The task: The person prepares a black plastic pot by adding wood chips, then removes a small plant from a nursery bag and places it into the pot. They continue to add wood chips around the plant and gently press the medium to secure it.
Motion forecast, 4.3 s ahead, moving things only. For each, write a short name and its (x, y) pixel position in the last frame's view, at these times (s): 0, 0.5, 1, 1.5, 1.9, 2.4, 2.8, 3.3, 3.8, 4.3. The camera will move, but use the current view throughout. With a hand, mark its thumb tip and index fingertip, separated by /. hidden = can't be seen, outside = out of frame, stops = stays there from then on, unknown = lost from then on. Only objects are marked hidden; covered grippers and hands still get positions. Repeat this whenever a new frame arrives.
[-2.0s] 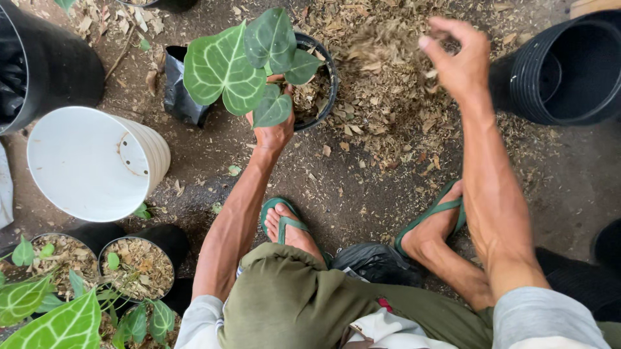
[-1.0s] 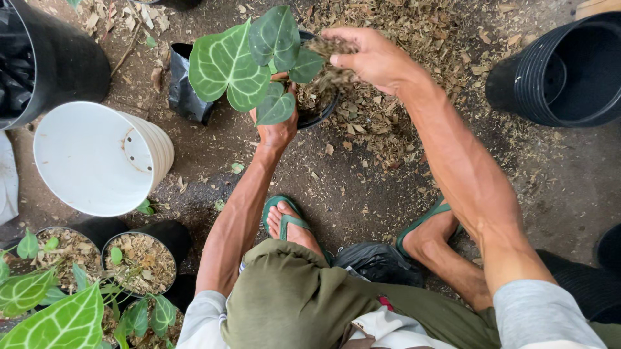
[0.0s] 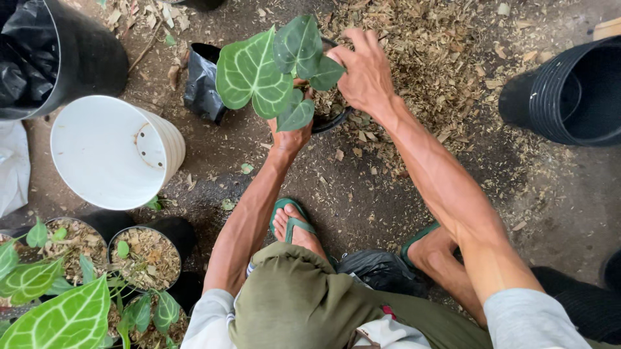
right hand: (344, 69)/(334, 60) (343, 76)/(333, 58) (369, 102)/(359, 98) (363, 120)/(343, 107) (470, 84)/(474, 72) (403, 128)/(448, 108) (455, 86)/(495, 73) (413, 59)/(455, 32) unknown

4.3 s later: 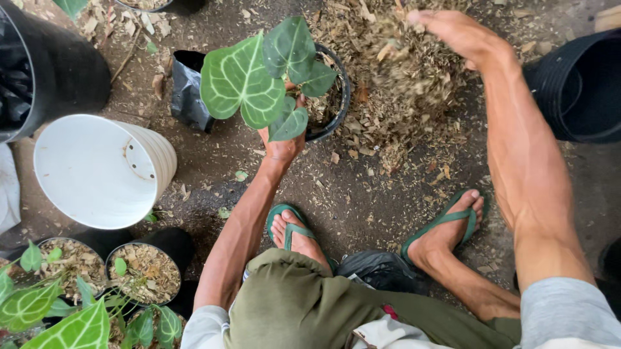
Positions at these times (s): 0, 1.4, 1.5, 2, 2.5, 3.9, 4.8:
plant with heart-shaped veined leaves: (270, 79) (270, 83) (272, 82) (271, 80) (269, 79) (274, 79) (282, 87)
left hand: (303, 98)/(296, 88) (303, 100)/(297, 91) (303, 101)/(297, 90) (303, 100)/(296, 89) (300, 100)/(293, 91) (304, 119)/(281, 98) (319, 143)/(303, 117)
right hand: (417, 27)/(417, 27) (366, 64)/(357, 60) (355, 60)/(352, 58) (352, 103)/(341, 92) (355, 130)/(345, 118) (356, 112)/(340, 108) (326, 182)/(318, 163)

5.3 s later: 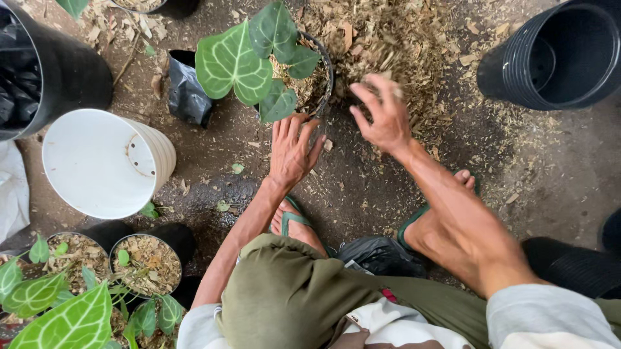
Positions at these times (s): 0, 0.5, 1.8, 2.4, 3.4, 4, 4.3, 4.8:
left hand: (321, 137)/(315, 120) (321, 134)/(313, 115) (315, 125)/(315, 119) (315, 124)/(314, 118) (317, 125)/(315, 116) (304, 120)/(304, 100) (298, 118)/(301, 98) (312, 123)/(312, 105)
right hand: (349, 111)/(360, 84) (402, 93)/(437, 57) (366, 43)/(370, 29) outside/(417, 1) (443, 32)/(401, 36) (340, 74)/(332, 72) (322, 105)/(313, 102) (332, 70)/(322, 63)

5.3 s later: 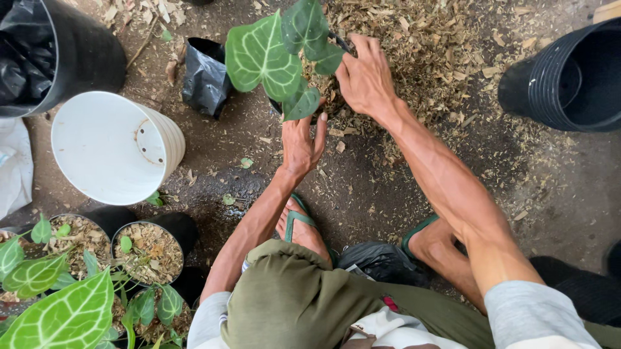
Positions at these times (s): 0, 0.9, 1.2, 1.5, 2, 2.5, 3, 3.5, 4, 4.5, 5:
small black plastic pot: (310, 76) (310, 78) (313, 78) (314, 76) (310, 78) (313, 68) (312, 70) (314, 77) (316, 78) (317, 86) (317, 88)
plant with heart-shaped veined leaves: (284, 56) (281, 63) (285, 61) (288, 59) (281, 59) (293, 64) (301, 66) (310, 81) (317, 82) stops
left hand: (323, 117)/(321, 101) (318, 115)/(316, 96) (314, 117)/(311, 102) (316, 118)/(313, 106) (316, 117)/(313, 102) (321, 119)/(318, 107) (320, 124)/(322, 110) (332, 123)/(336, 113) (326, 129)/(325, 115) (331, 137)/(324, 127) (309, 100)/(285, 71)
right hand: (342, 67)/(345, 67) (364, 104)/(345, 93) (350, 130)/(340, 115) (346, 130)/(335, 115) (335, 108)/(352, 98) (343, 88)/(356, 78) (365, 56)/(370, 38) (404, 57)/(424, 22) (413, 66)/(428, 39) (398, 48)/(403, 32) (353, 52)/(345, 38)

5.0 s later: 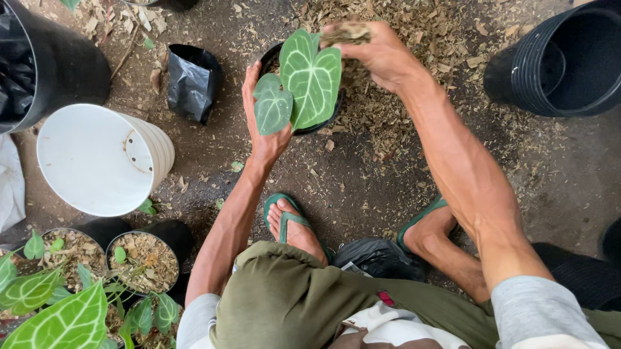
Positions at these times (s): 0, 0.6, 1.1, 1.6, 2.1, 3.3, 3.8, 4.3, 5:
plant with heart-shaped veined leaves: (300, 82) (301, 78) (285, 71) (292, 75) (282, 73) (284, 70) (289, 69) (295, 75) (300, 72)
left hand: (294, 99)/(268, 72) (300, 97)/(293, 79) (301, 99)/(284, 68) (309, 101)/(297, 74) (299, 97)/(293, 76) (300, 97)/(288, 74) (304, 96)/(293, 75) (308, 97)/(295, 75) (299, 97)/(291, 82)
right hand: (334, 48)/(325, 35) (341, 60)/(342, 40) (329, 70)/(332, 76) (363, 80)/(396, 46) (459, 42)/(415, 39) (343, 101)/(340, 92) (337, 89)/(343, 89) (299, 67)/(311, 55) (323, 71)/(318, 54)

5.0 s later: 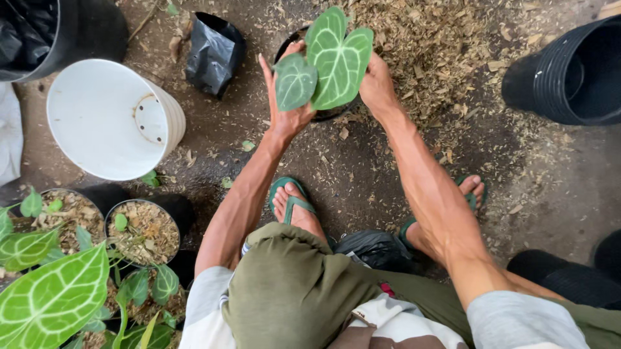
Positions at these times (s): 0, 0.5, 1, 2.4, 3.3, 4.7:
plant with heart-shaped veined leaves: (324, 63) (323, 68) (330, 60) (329, 51) (312, 51) (313, 52)
left hand: (319, 88)/(313, 71) (321, 92)/(310, 65) (323, 90)/(310, 60) (270, 74)/(268, 62) (305, 93)/(276, 64) (318, 84)/(301, 62)
right hand: (346, 65)/(343, 47) (336, 63)/(340, 62) (365, 47)/(368, 29) (364, 66)/(363, 49) (370, 56)/(374, 39) (333, 60)/(348, 44)

